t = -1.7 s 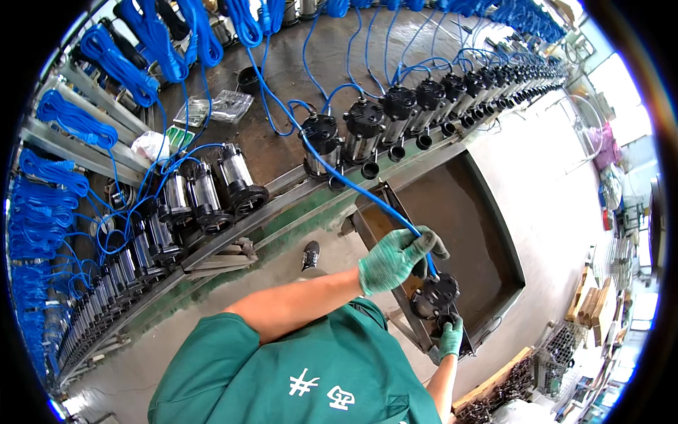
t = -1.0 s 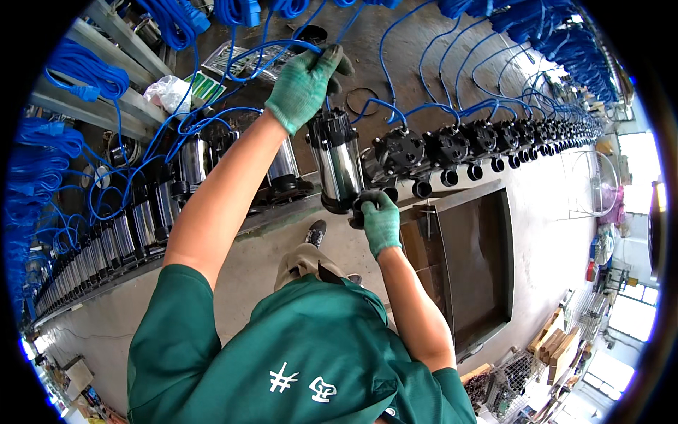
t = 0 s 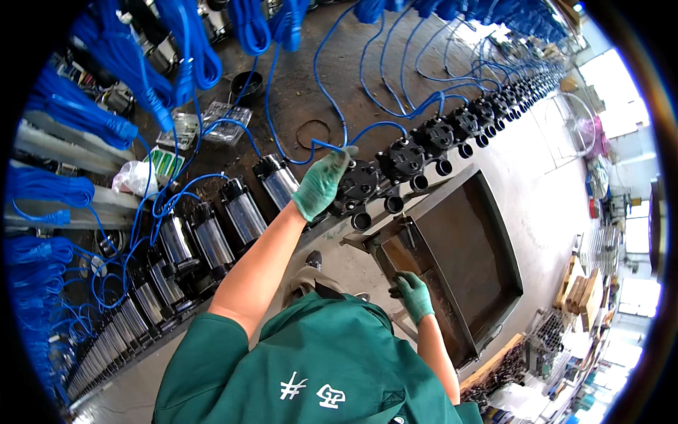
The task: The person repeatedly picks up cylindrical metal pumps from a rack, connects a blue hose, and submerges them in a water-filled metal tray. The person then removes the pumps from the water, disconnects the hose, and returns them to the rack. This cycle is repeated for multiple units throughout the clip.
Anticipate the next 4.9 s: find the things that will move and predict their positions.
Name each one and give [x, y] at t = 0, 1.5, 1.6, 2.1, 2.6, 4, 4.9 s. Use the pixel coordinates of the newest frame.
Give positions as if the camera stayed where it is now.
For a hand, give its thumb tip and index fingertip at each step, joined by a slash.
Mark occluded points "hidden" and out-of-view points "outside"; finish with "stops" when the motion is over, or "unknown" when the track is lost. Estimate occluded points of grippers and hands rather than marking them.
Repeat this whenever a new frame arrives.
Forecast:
steel pump with blue cable: [355, 185] [420, 294] [423, 296] [418, 287] [415, 283] [415, 283] [420, 290]
metal air gun with hose: hidden [478, 368] [478, 368] [455, 370] [463, 367] stops
metal tube fitting: hidden hidden hidden [455, 359] [461, 354] [441, 326] [438, 328]
left hand: [345, 155]/[356, 152] [396, 249]/[389, 258] [395, 254]/[387, 262] [407, 281]/[404, 256] [405, 275]/[400, 253] [404, 276]/[400, 256] [409, 285]/[406, 262]
right hand: [398, 279]/[395, 274] [446, 319]/[457, 313] [444, 319]/[458, 313] [440, 369]/[440, 374] [457, 357]/[454, 355] [452, 327]/[442, 322] [448, 329]/[434, 334]

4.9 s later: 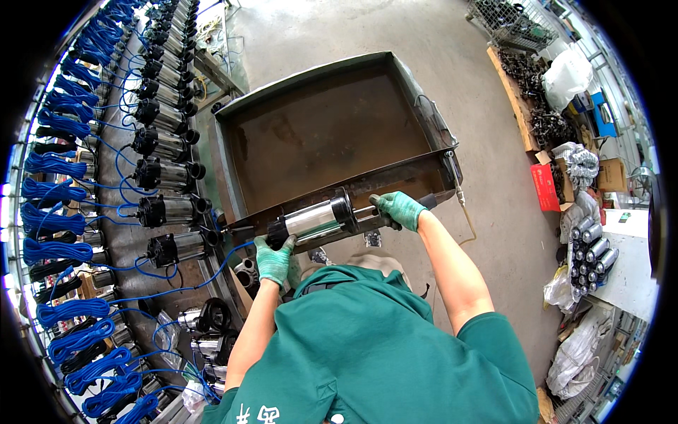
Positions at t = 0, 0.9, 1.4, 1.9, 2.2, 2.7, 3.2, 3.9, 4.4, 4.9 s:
metal air gun with hose: [454, 177] [454, 177] [454, 177] [454, 177] [454, 177] [454, 177] [454, 177] [454, 177] [453, 170] [422, 203]
right hand: [371, 197]/[376, 214] [375, 199]/[374, 203] [371, 197]/[377, 209] [379, 203]/[373, 193] [376, 195]/[372, 198] [381, 216]/[377, 202] [382, 219]/[373, 192] [370, 209]/[372, 198] [449, 177]/[461, 175] [406, 187]/[405, 189]

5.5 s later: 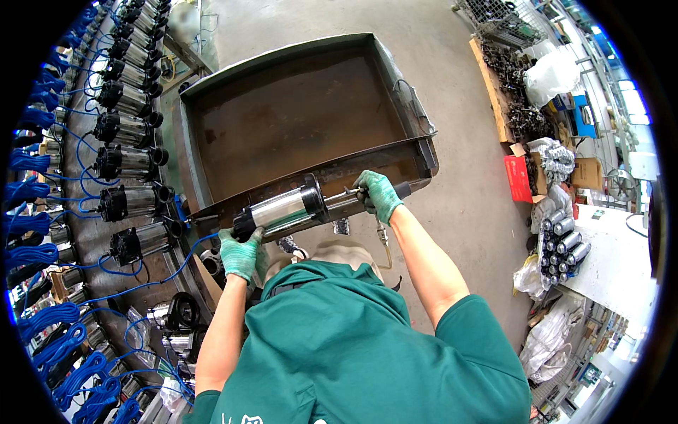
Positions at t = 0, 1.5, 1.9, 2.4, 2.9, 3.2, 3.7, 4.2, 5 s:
steel pump with blue cable: [281, 211] [281, 210] [290, 208] [293, 206] stops
metal air gun with hose: [370, 201] [434, 155] [431, 158] [426, 162] stops
T-handled metal tube fitting: [204, 218] [204, 218] [204, 218] [211, 215] [214, 223] [216, 236] [227, 233] stops
left hand: [261, 230]/[237, 229] [263, 229]/[241, 228] [227, 226]/[222, 227] [199, 210]/[203, 216] [206, 224]/[210, 229] [207, 238]/[211, 240] [217, 229]/[224, 236] [224, 242]/[226, 228] [226, 241]/[227, 221]
right hand: [361, 181]/[358, 186] [429, 141]/[432, 141] [379, 144]/[382, 135] [302, 184]/[304, 180] stops

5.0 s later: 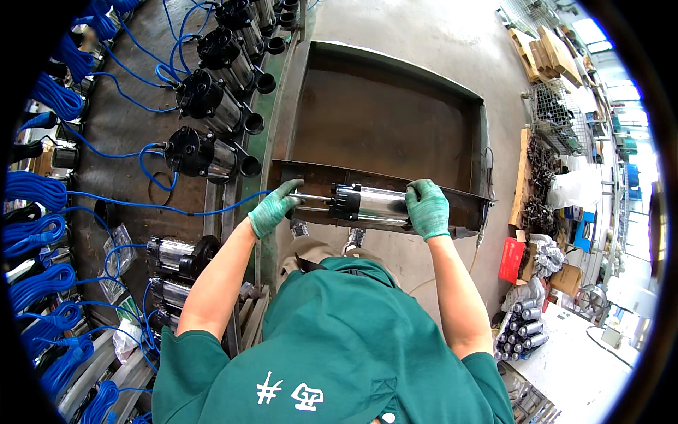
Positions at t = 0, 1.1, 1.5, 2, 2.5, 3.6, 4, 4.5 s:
left hand: [297, 205]/[303, 186] [299, 204]/[303, 185] [300, 198]/[303, 189] [295, 196]/[300, 191] [296, 206]/[298, 194] [295, 185]/[297, 194] [297, 193]/[300, 192] [298, 205]/[300, 191]

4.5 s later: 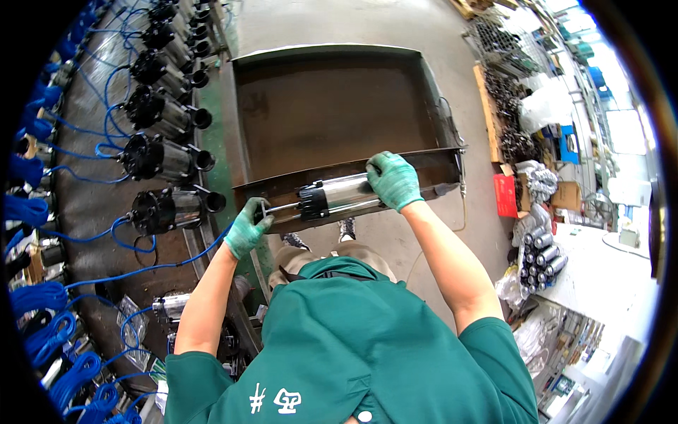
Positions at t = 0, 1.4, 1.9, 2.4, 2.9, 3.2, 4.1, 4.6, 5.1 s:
metal air gun with hose: [462, 170] [393, 187] [247, 236] [250, 231] [248, 227] [249, 226] [234, 229] [350, 184] [372, 158]
left hand: [271, 220]/[268, 206] [363, 209]/[343, 177] [223, 217]/[237, 221] [242, 205]/[250, 213] [247, 203]/[254, 214] [247, 205]/[253, 215] [221, 212]/[232, 216] [287, 183]/[273, 168] [269, 229]/[264, 219]
right hand: [370, 166]/[373, 166] [380, 217]/[379, 206] [369, 190]/[368, 179] [371, 170]/[370, 167] [374, 169]/[371, 165] [374, 170]/[371, 165] [372, 173]/[370, 167] [363, 208]/[356, 202] [381, 177]/[391, 173]

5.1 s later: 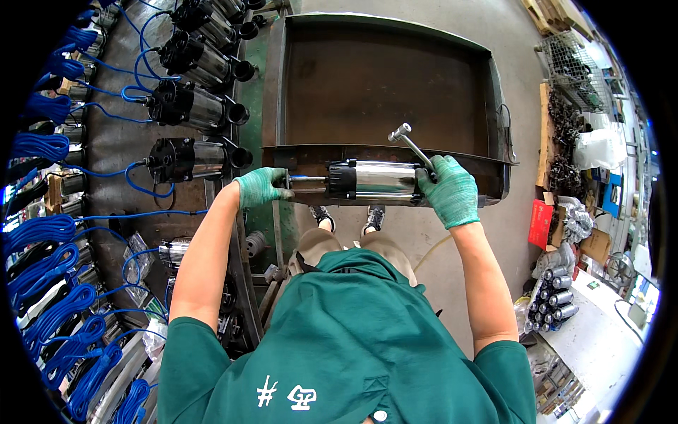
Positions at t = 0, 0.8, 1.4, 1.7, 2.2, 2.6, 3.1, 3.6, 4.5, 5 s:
metal air gun with hose: [415, 151] [419, 150] [420, 152] [419, 150] [418, 151] [412, 156] [322, 187] [266, 200] [271, 199] [254, 190]
left hand: [292, 197]/[290, 185] [297, 185]/[298, 180] [294, 185]/[293, 176] [294, 186]/[299, 177] [293, 180]/[298, 171] [314, 178]/[308, 145] [292, 149]/[299, 143] [262, 169]/[268, 179] [274, 169]/[278, 180] [244, 161]/[253, 164]
right hand: [421, 172]/[433, 171] [423, 169]/[434, 171] [424, 170]/[433, 171] [424, 169]/[433, 170] [424, 169]/[432, 168] [420, 191]/[413, 189] [346, 213]/[348, 194] [407, 169]/[408, 159] [408, 169]/[409, 160] [404, 181]/[404, 167]

